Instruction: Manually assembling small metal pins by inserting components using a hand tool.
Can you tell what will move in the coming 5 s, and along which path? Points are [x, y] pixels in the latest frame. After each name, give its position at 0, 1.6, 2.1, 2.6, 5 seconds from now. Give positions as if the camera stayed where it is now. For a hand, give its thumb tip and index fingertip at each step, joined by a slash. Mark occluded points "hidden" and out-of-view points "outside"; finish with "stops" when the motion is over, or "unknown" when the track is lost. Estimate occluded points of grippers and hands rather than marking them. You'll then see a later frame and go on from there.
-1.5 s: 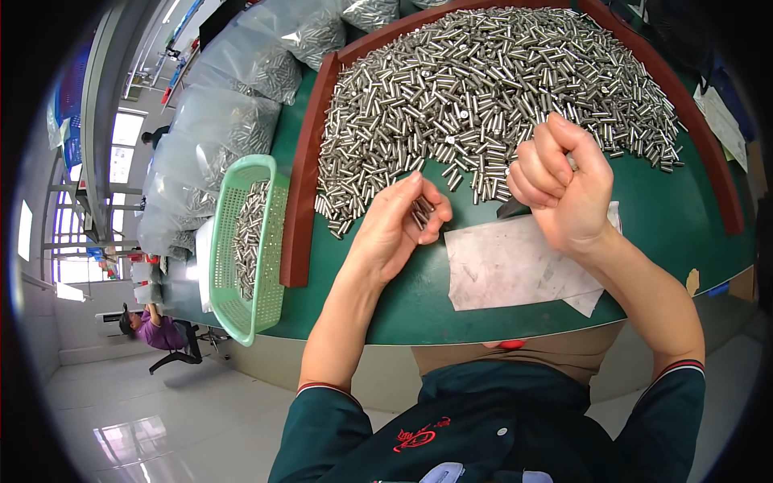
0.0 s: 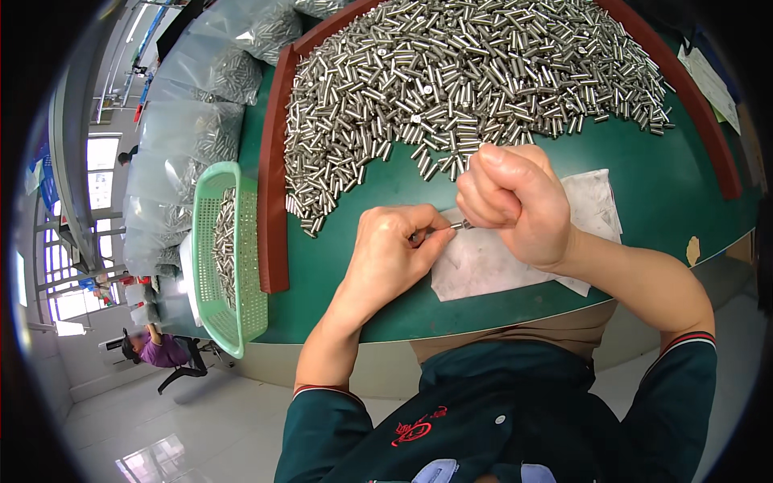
dark metal hand tool: [472, 223] [496, 194] stops
handful of silver metal pins: [420, 235] [402, 210] [402, 210] [386, 206] [399, 191]
left hand: [442, 234]/[434, 232] [431, 210]/[425, 210] [408, 180]/[427, 177] [391, 173]/[385, 199] [417, 187]/[424, 181]
right hand: [484, 146]/[519, 209] [524, 94]/[550, 158] unknown

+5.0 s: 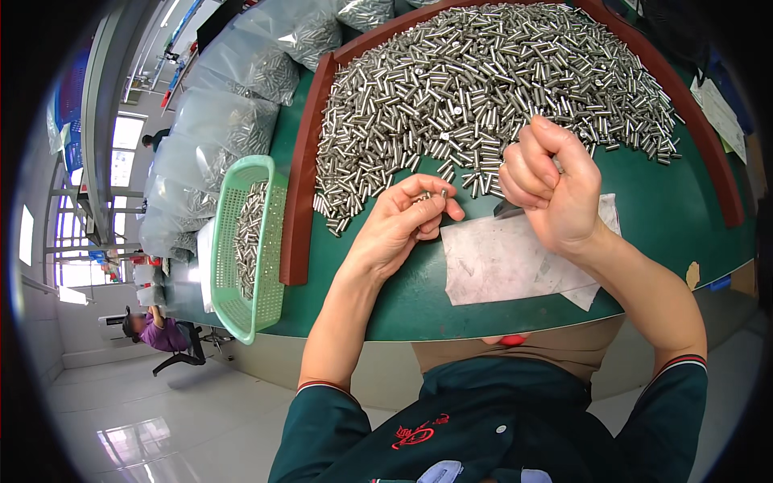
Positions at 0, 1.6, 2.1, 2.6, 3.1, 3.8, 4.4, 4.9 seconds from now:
dark metal hand tool: [507, 209] [509, 210] [507, 215] [483, 234] [479, 236] [510, 200] [501, 208] [511, 206]
handful of silver metal pins: [424, 200] hidden [430, 231] [443, 245] [442, 246] [430, 210] hidden hidden
right hand: [534, 121]/[556, 178] [531, 123]/[553, 178] [529, 125]/[549, 182] [497, 160]/[522, 216] [493, 168]/[520, 224] [550, 106]/[570, 166] [544, 112]/[563, 171] [553, 109]/[572, 168]

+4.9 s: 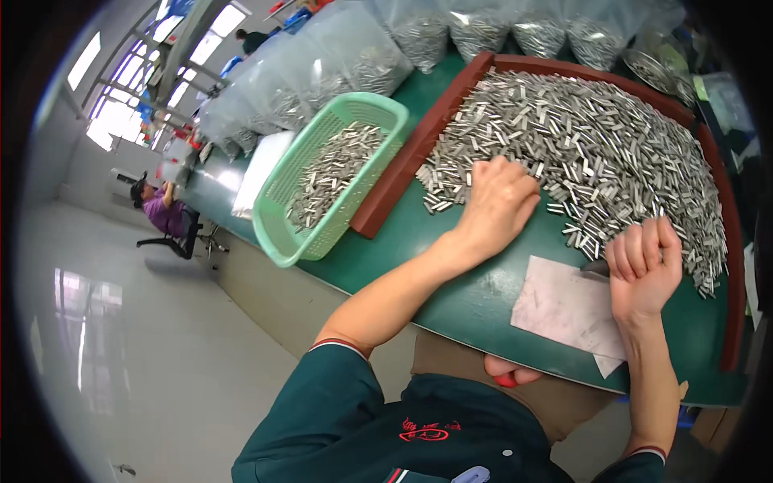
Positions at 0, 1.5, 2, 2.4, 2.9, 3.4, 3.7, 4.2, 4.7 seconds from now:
dark metal hand tool: [597, 268] [600, 268] [601, 269] [605, 271] [589, 280] [578, 280] [578, 280] [579, 280] [605, 264]
a few silver metal pins: hidden [539, 225] [543, 223] [546, 223] [538, 272] [540, 273] [540, 273] [537, 273] [548, 253]
left hand: [531, 200]/[530, 197] [533, 228]/[533, 217] [534, 225]/[541, 218] [543, 228]/[543, 219] [532, 278]/[533, 268] [535, 279]/[536, 270] [535, 280]/[536, 269] [535, 280]/[533, 269] [546, 258]/[544, 255]
right hand: [660, 216]/[652, 264] [651, 213]/[645, 263] [649, 214]/[645, 262] [652, 213]/[646, 263] [627, 226]/[622, 278] [613, 232]/[609, 283] [611, 234]/[605, 286] [602, 244]/[584, 284] [654, 217]/[644, 266]

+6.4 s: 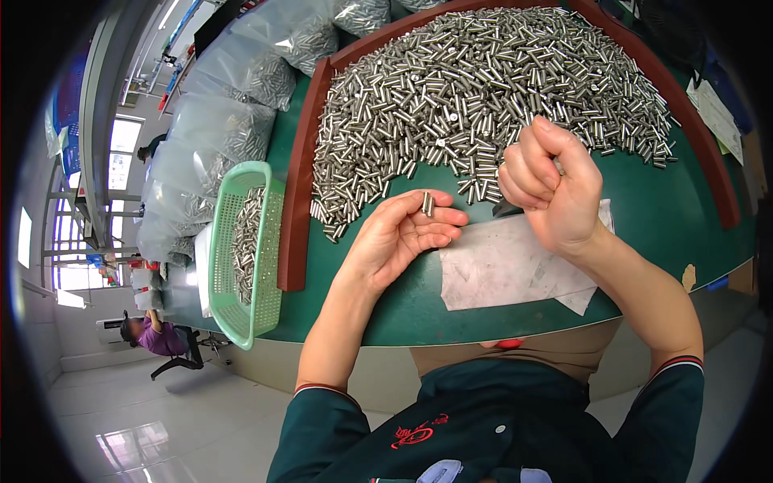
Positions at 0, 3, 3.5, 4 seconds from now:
left hand: [411, 190]/[441, 202] [431, 196]/[434, 192] [420, 188]/[434, 185] [394, 166]/[396, 176]

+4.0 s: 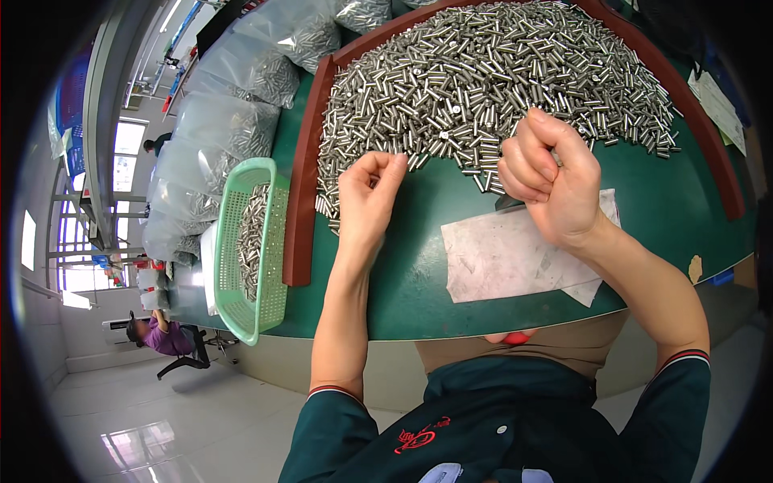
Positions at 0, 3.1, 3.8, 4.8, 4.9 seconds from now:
left hand: [397, 159]/[399, 170] [395, 193]/[404, 181] [419, 215]/[430, 187] [221, 385]/[222, 368] [196, 352]/[196, 333]

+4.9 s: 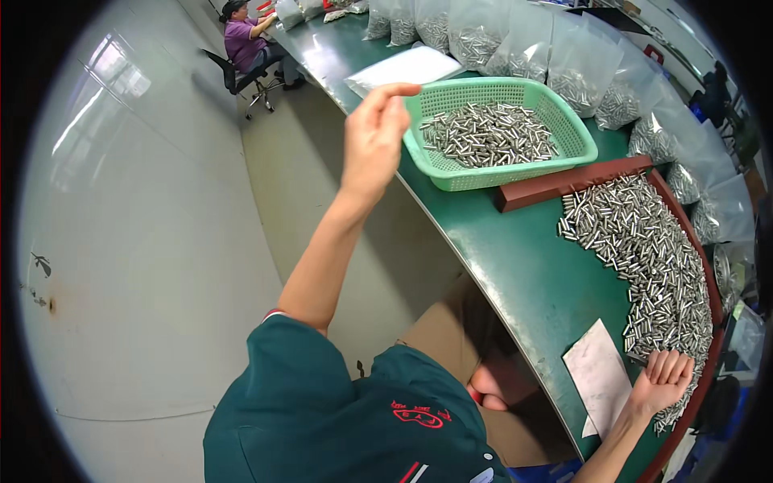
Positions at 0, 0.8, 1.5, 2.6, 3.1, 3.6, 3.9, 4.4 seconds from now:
left hand: [395, 98]/[415, 93] [287, 286]/[285, 289] [325, 276]/[319, 278] [428, 128]/[432, 124] [436, 146]/[437, 137] [433, 128]/[437, 129] [428, 134]/[433, 132] [460, 118]/[453, 118]

